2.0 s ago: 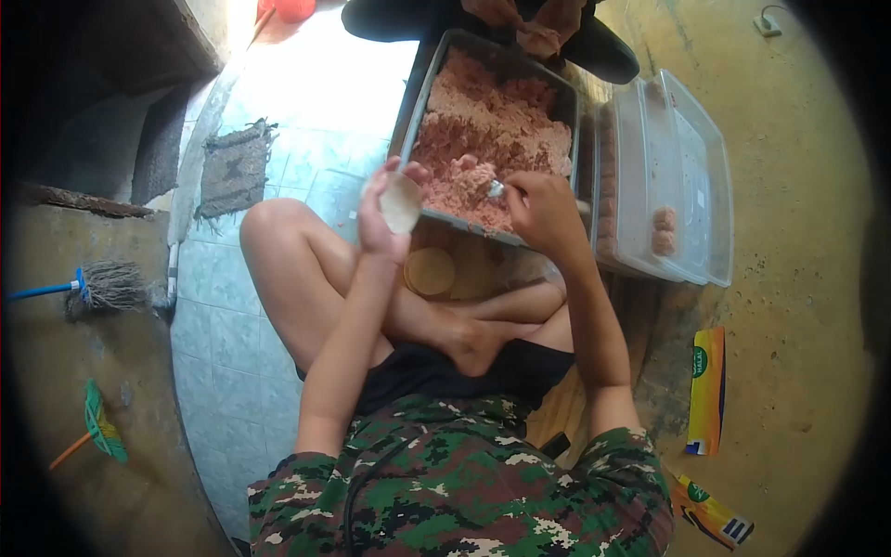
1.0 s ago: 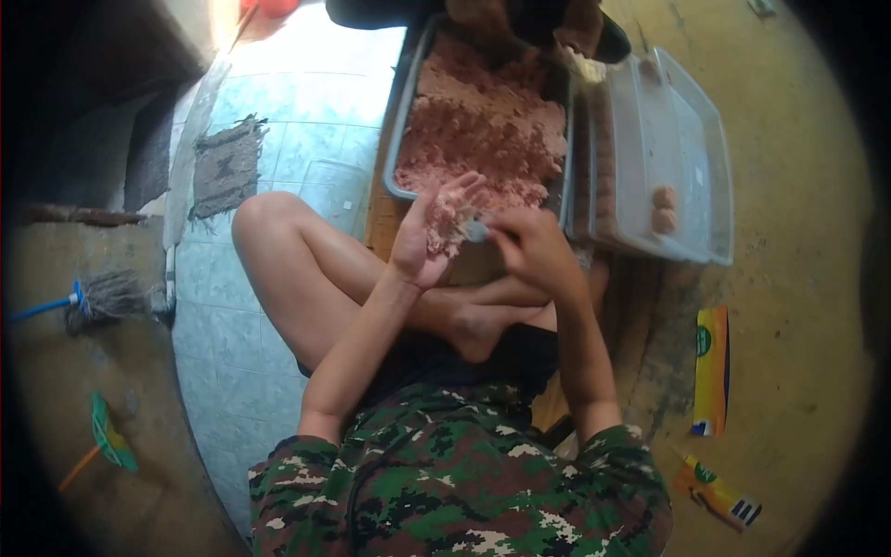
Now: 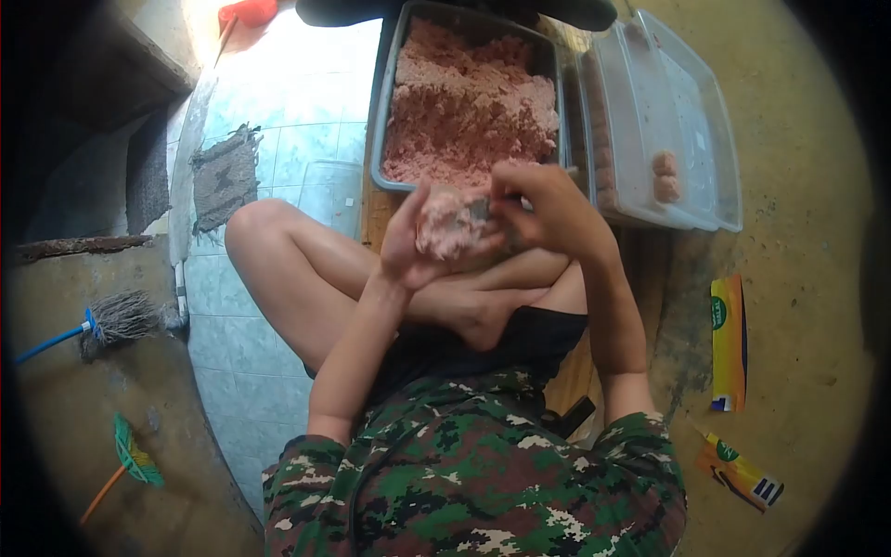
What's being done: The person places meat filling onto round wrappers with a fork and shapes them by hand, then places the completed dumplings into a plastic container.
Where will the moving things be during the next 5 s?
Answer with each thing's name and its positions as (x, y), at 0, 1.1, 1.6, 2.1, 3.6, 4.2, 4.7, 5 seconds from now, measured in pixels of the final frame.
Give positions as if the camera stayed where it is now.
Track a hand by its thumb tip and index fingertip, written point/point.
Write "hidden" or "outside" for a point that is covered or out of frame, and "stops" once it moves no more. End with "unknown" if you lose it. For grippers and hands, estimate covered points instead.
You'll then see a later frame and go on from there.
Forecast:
metal fork with dark handle: (493, 207) (542, 218) (480, 218) (477, 219) (514, 207) (491, 219) (481, 209) (501, 184)
round dumpling wrapper with meat filling: (450, 227) (460, 224) (444, 214) (438, 219) (468, 218) (453, 244) (413, 192) (441, 194)
left hand: (417, 176)/(491, 188) (431, 177)/(492, 185) (417, 177)/(474, 172) (408, 174)/(458, 169) (427, 175)/(461, 161) (502, 232)/(454, 148) (466, 209)/(397, 127) (491, 212)/(442, 124)
right hand: (503, 199)/(507, 192) (551, 226)/(557, 226) (489, 216)/(492, 210) (490, 222)/(490, 214) (518, 220)/(516, 214) (490, 232)/(487, 221) (465, 225)/(464, 213) (471, 193)/(469, 182)

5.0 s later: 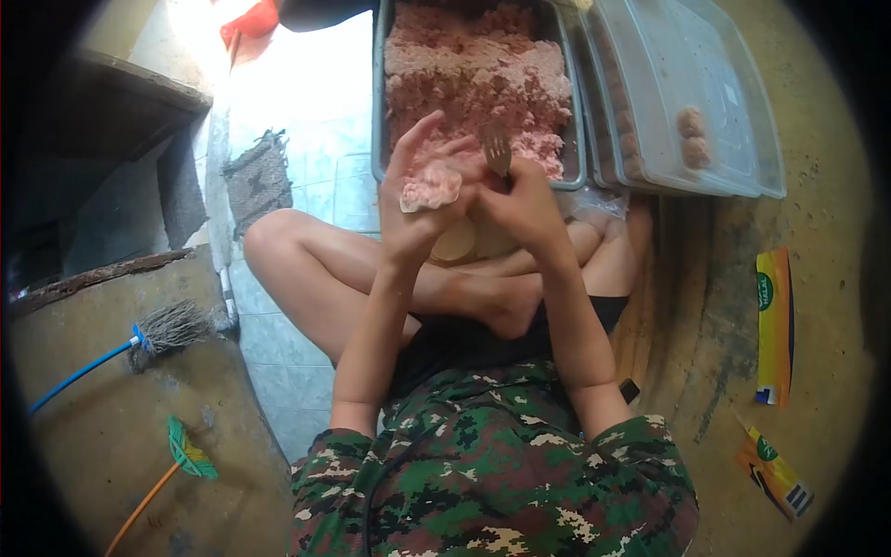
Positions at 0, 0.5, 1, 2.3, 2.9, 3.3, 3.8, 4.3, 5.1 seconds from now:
metal fork with dark handle: (501, 166) (500, 198) (448, 199) (486, 194) (509, 176) (493, 191) (487, 158) (480, 213) (484, 202)
round dumpling wrapper with meat filling: (430, 187) (367, 179) (378, 175) (439, 202) (419, 210) (413, 215) (410, 203) (434, 207) (441, 204)
left hand: (486, 200)/(423, 111) (427, 187)/(366, 101) (419, 181)/(361, 111) (463, 227)/(442, 147) (450, 233)/(426, 137) (436, 240)/(410, 137) (437, 215)/(408, 145) (463, 223)/(453, 145) (477, 230)/(451, 135)
right hand: (468, 179)/(466, 168) (493, 214)/(502, 228) (437, 218)/(453, 231) (481, 212)/(484, 205) (500, 182)/(504, 177) (490, 197)/(492, 188) (479, 166)/(484, 164) (481, 216)/(481, 208) (496, 203)/(493, 189)

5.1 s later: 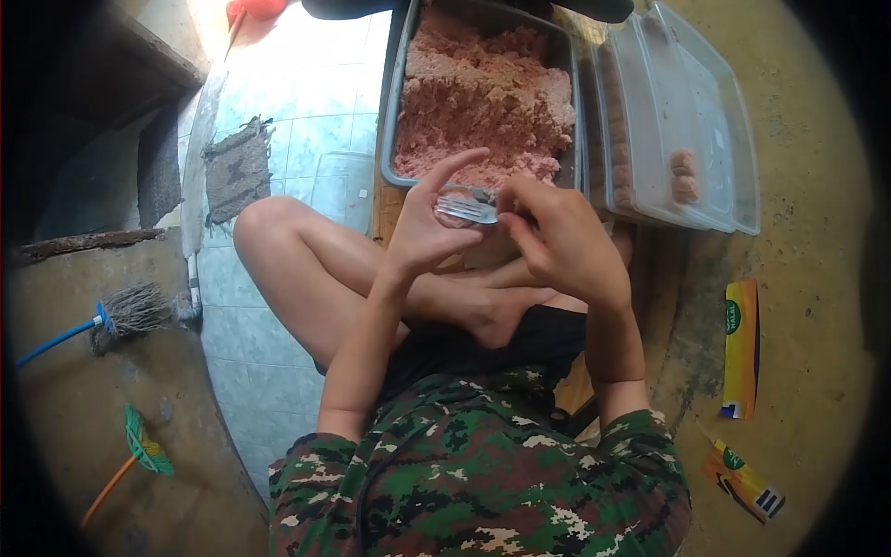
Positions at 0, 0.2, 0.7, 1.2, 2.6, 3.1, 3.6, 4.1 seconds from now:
metal fork with dark handle: (490, 214) (520, 195) (549, 182) stops
round dumpling wrapper with meat filling: (455, 210) (431, 209) (559, 218) (679, 138) stops
round dumpling wrapper with meat filling: hidden hidden hidden hidden (475, 234) (447, 223) (356, 223) (242, 349)
left hand: (490, 240)/(475, 146) (466, 240)/(453, 148) (494, 211)/(458, 137) (498, 234)/(503, 213) (464, 230)/(464, 220) (428, 220)/(450, 194) (286, 237)/(322, 151) (176, 370)/(163, 292)
right hand: (520, 216)/(518, 203) (536, 196)/(533, 189) (572, 230)/(574, 185) (687, 103)/(674, 123) (516, 245)/(505, 241) (476, 269)/(459, 258) (453, 266)/(455, 246) (347, 393)/(338, 395)

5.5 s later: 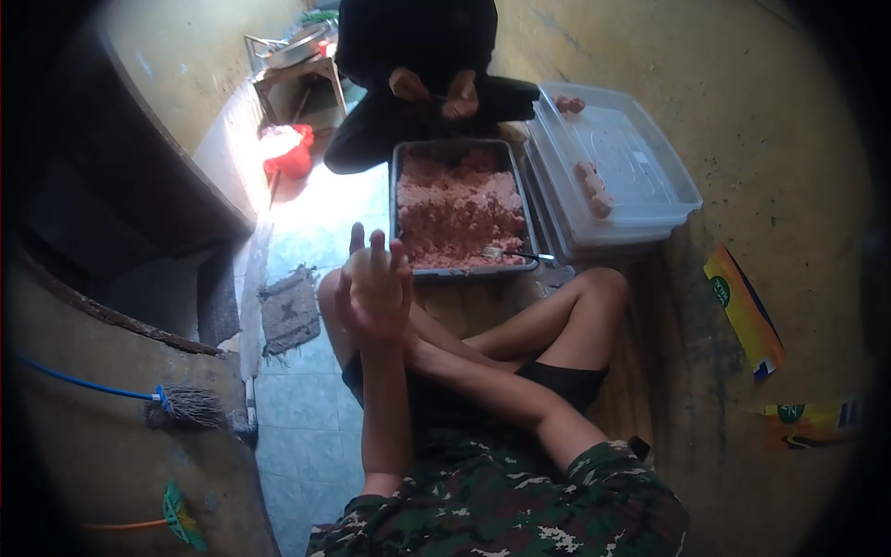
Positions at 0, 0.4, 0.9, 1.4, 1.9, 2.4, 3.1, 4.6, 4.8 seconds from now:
metal fork with dark handle: (518, 253) (503, 251) (458, 221) (458, 228) (444, 222) (455, 220) (456, 285) (479, 263) (475, 261)
round dumpling wrapper with meat filling: (373, 280) (452, 286) (481, 311) (473, 306) (476, 307) (479, 308) (440, 277) (465, 284) (463, 279)
left hand: (336, 279)/(355, 226) (436, 267)/(451, 250) (479, 285)/(497, 288) (474, 275)/(494, 280) (481, 276)/(498, 281) (479, 278)/(498, 285) (406, 256)/(438, 243) (440, 259)/(468, 250) (440, 262)/(467, 257)
right hand: (357, 323)/(358, 315) (509, 242)/(508, 240) (449, 231)/(453, 231) (444, 249)/(447, 249) (422, 242)/(423, 243) (436, 241)/(436, 240) (456, 279)/(462, 286) (488, 264)/(490, 261) (478, 258)/(479, 254)

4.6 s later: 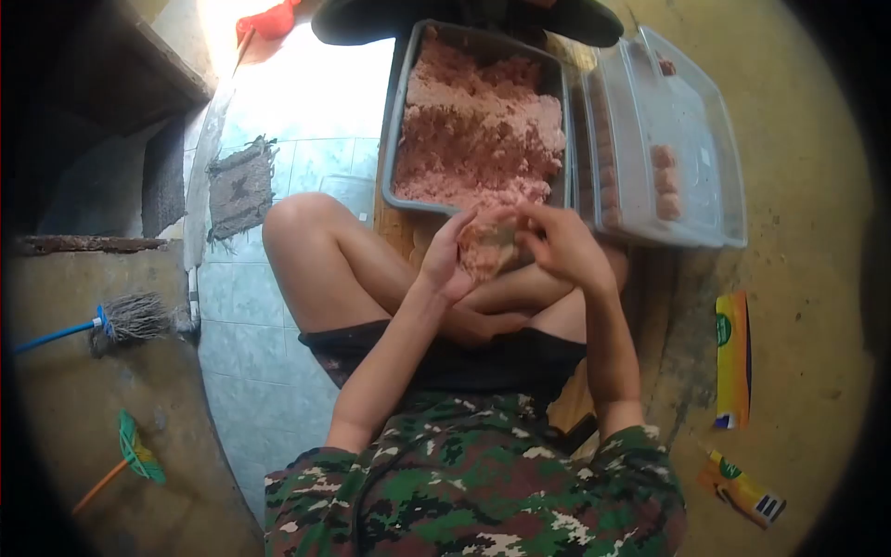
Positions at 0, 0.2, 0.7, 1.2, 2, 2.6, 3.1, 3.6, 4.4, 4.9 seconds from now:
metal fork with dark handle: (518, 231) (513, 227) (502, 182) (497, 227) (552, 216) (519, 222) (513, 254) (508, 242) (515, 258) (494, 257)
round dumpling wrapper with meat filling: (486, 245) (485, 239) (407, 220) (453, 229) (476, 229) (480, 221) (452, 252) (432, 222) (427, 217) (452, 229)
left hand: (459, 202)/(500, 200) (461, 208)/(495, 207) (371, 188)/(412, 167) (420, 188)/(468, 182) (442, 198)/(481, 186) (435, 186)/(465, 161) (490, 247)/(453, 173) (482, 233)/(432, 161) (481, 234)/(441, 146) (494, 235)/(469, 182)
right hand: (532, 241)/(535, 236) (520, 227)/(523, 221) (513, 182)/(511, 178) (506, 232)/(506, 224) (549, 222)/(551, 218) (524, 232)/(525, 225) (509, 273)/(503, 268) (493, 250)/(495, 238) (512, 269)/(516, 284) (491, 267)/(492, 275)

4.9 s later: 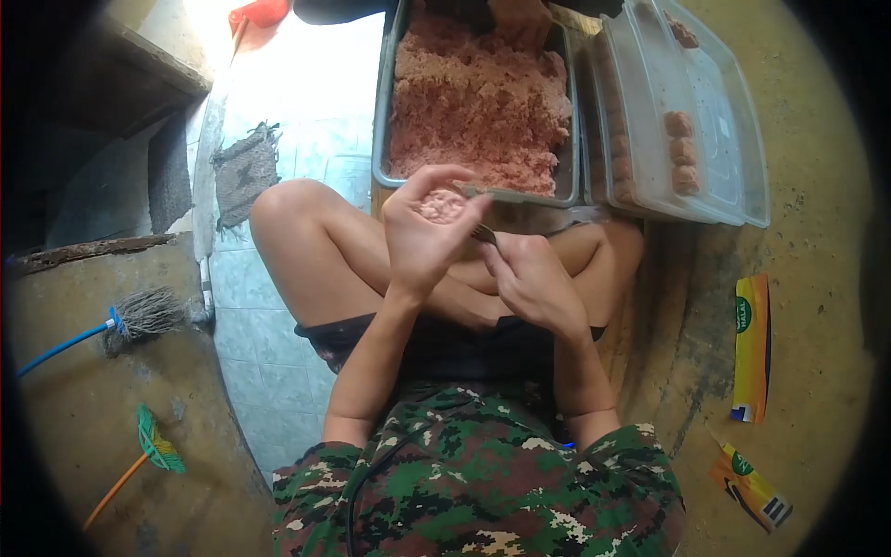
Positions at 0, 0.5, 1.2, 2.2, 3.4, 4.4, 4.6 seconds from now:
metal fork with dark handle: (490, 238) (526, 221) (548, 219) (521, 198) (560, 222) (524, 230) (507, 232)
round dumpling wrapper with meat filling: (441, 209) (387, 199) (381, 210) (449, 222) (432, 220) (457, 235) (469, 230)
left hand: (489, 213)/(459, 156) (439, 217)/(400, 128) (428, 234)/(394, 128) (474, 249)/(458, 138) (454, 252)/(449, 149) (485, 262)/(503, 185) (496, 244)/(497, 172)
right hand: (486, 250)/(490, 257) (529, 237)/(530, 232) (548, 219)/(550, 225) (534, 198)/(532, 200) (568, 227)/(567, 227) (547, 220)/(553, 217) (521, 235)/(527, 226)

